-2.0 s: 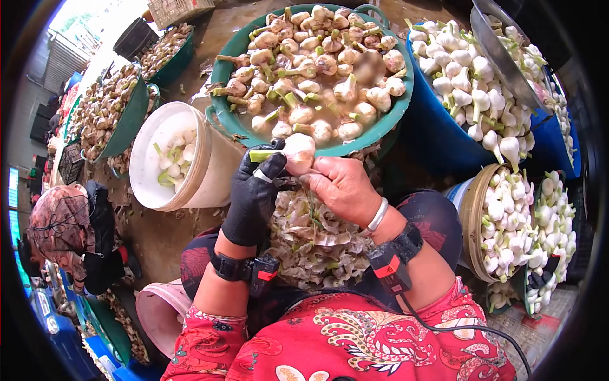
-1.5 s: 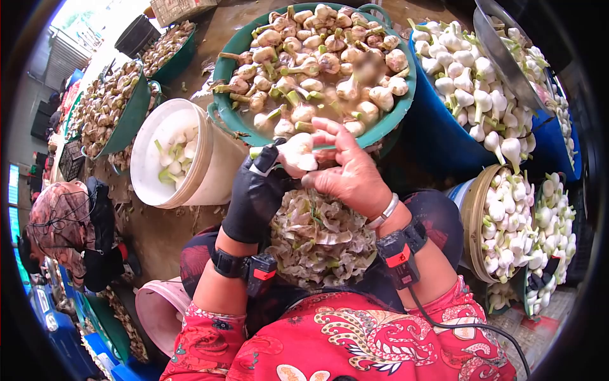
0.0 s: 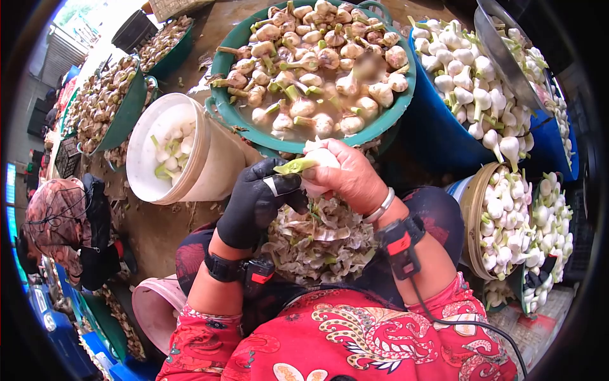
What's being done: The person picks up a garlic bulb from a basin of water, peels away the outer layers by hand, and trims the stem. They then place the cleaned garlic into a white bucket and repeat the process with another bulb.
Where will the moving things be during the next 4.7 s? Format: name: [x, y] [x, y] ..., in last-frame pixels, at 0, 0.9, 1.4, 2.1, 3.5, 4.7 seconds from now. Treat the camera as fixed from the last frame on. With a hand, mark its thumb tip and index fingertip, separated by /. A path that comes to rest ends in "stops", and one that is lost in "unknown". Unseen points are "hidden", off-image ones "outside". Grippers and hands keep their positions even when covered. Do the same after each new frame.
garlic bulb with green stem: [319, 167] [333, 152] [333, 154] hidden hidden hidden
garlic bulb with green stem: [323, 125] [323, 125] [323, 125] [323, 125] [314, 152] [322, 156]
left hand: [293, 178]/[303, 173] [303, 167]/[302, 140] [326, 204]/[316, 148] [184, 137]/[189, 123] [283, 145]/[295, 140] [298, 151]/[308, 148]
right hand: [310, 168]/[310, 147] [329, 157]/[330, 127] [327, 169]/[329, 141] [328, 220]/[319, 214] [314, 164]/[314, 132] [335, 140]/[320, 133]

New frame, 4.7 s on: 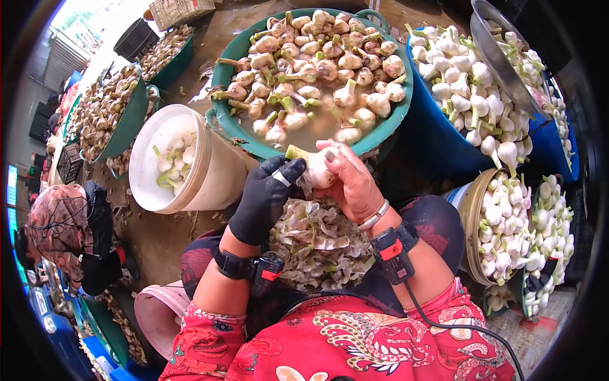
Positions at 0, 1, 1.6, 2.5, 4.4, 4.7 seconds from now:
garlic bulb with green stem: [319, 169] [311, 181] [316, 167] [315, 195] [274, 154] [284, 157]
left hand: [296, 165]/[305, 162] [291, 174]/[298, 155] [292, 169]/[298, 152] [293, 189]/[299, 171] [256, 165]/[255, 144] [266, 167]/[269, 145]
right hand: [331, 154]/[317, 146] [320, 162]/[312, 159] [305, 195]/[314, 148] [320, 174]/[304, 193] [352, 162]/[358, 165] [313, 185]/[314, 157]

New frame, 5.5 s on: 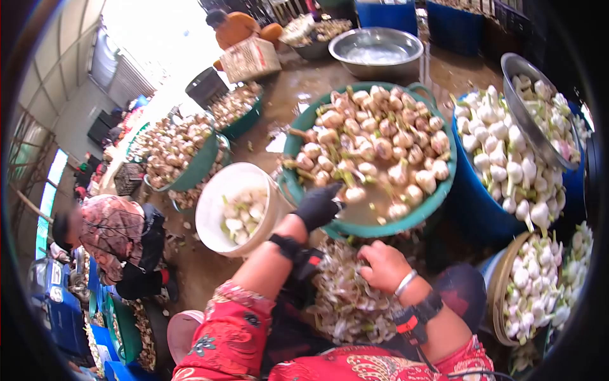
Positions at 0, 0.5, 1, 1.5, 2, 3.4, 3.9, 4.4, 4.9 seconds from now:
small garlic bulb with stem: [353, 198] [368, 195] [363, 232] [359, 238] [366, 240] [334, 221] [264, 237] hidden hidden
small garlic bulb with stem: [340, 215] [340, 215] [340, 215] [340, 215] [340, 215] [340, 215] [340, 215] [340, 215] [380, 193]
left hand: [337, 206]/[337, 186] [358, 204]/[362, 195] [350, 231]/[358, 225] [343, 238]/[352, 231] [351, 242]/[354, 232] [321, 223]/[330, 214] [242, 243]/[250, 231] [241, 255]/[243, 244] [364, 212]/[366, 207]
right hand: [361, 268]/[362, 259] [372, 252]/[377, 230] [357, 241]/[362, 224] [358, 242]/[358, 229] [368, 235]/[365, 230] [392, 238]/[393, 238] [364, 242]/[372, 247] [388, 226]/[389, 219] [391, 223]/[394, 205]

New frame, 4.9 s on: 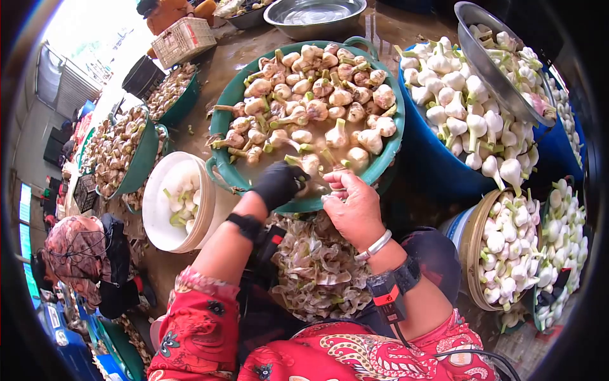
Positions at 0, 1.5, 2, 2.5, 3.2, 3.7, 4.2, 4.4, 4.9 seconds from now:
small garlic bulb with stem: [308, 164] [302, 215] [294, 257] [297, 231] [297, 237] [268, 204] [290, 206] [291, 206] hidden
left hand: [300, 185]/[302, 179] [281, 225]/[286, 216] [281, 224]/[283, 219] [282, 230]/[287, 215] [275, 229]/[285, 221] [251, 210]/[259, 195] [289, 230]/[287, 218] [279, 228]/[279, 217] [174, 203]/[172, 189]
right hand: [327, 198]/[327, 176] [300, 215]/[297, 210] [292, 261]/[289, 258] [298, 218]/[292, 213] [300, 219]/[299, 219] [327, 211]/[323, 210] [296, 212]/[301, 201] [318, 197]/[325, 196] [301, 245]/[311, 245]

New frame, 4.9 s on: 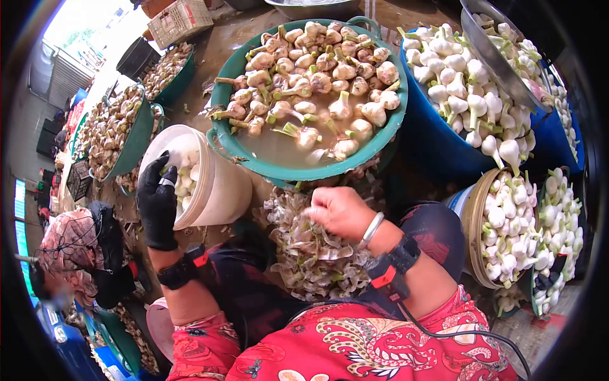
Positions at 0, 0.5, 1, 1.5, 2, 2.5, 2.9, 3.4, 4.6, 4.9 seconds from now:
garlic bulb with green stem: [306, 138] [309, 136] [315, 172] [308, 178] [336, 163] [320, 177] [321, 183] [319, 192] [318, 206] [321, 184]
left hand: [175, 169]/[174, 155] [295, 138]/[306, 123] [282, 177]/[287, 154] [281, 184]/[286, 172] [266, 183]/[270, 174] [298, 204]/[300, 183] [304, 211]/[306, 205] [307, 219]/[316, 214] [269, 200]/[277, 187] [304, 215]/[307, 192]
right hand: [309, 211]/[318, 211] [331, 196]/[320, 183] [305, 195]/[311, 152] [308, 175]/[305, 156] [351, 147]/[325, 153] [310, 187]/[318, 164] [312, 200]/[316, 167] [313, 206]/[315, 182] [316, 204]/[308, 204] [321, 183]/[315, 174]

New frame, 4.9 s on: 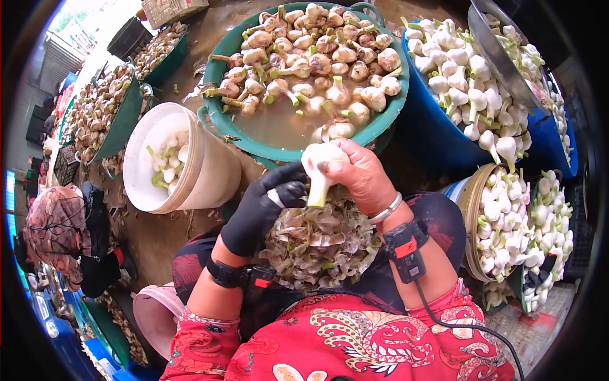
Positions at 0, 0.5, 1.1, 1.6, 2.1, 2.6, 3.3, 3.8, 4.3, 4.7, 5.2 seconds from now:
garlic bulb with green stem: [323, 164] [303, 152] [293, 168] [223, 142] hidden hidden hidden hidden hidden hidden hidden
garlic bulb with green stem: [340, 130] [340, 130] [340, 130] [340, 130] [340, 130] [351, 125] [311, 147] [326, 140] [309, 159] [305, 163] [308, 192]
left hand: [303, 197]/[305, 172] [307, 185]/[290, 140] [276, 184]/[265, 136] [204, 165]/[200, 137] [340, 125]/[341, 104] [341, 112]/[343, 108] [276, 151]/[283, 142] [289, 178]/[291, 165] [275, 153]/[286, 148] [278, 162]/[287, 152] [283, 184]/[291, 171]
right hand: [324, 163]/[316, 153] [316, 164]/[319, 141] [311, 197]/[298, 157] [322, 144]/[320, 147] [401, 121]/[399, 107] [391, 121]/[388, 115] [302, 158]/[311, 126] [317, 146]/[329, 121] [307, 164]/[309, 140] [304, 166]/[303, 142] [308, 171]/[286, 177]

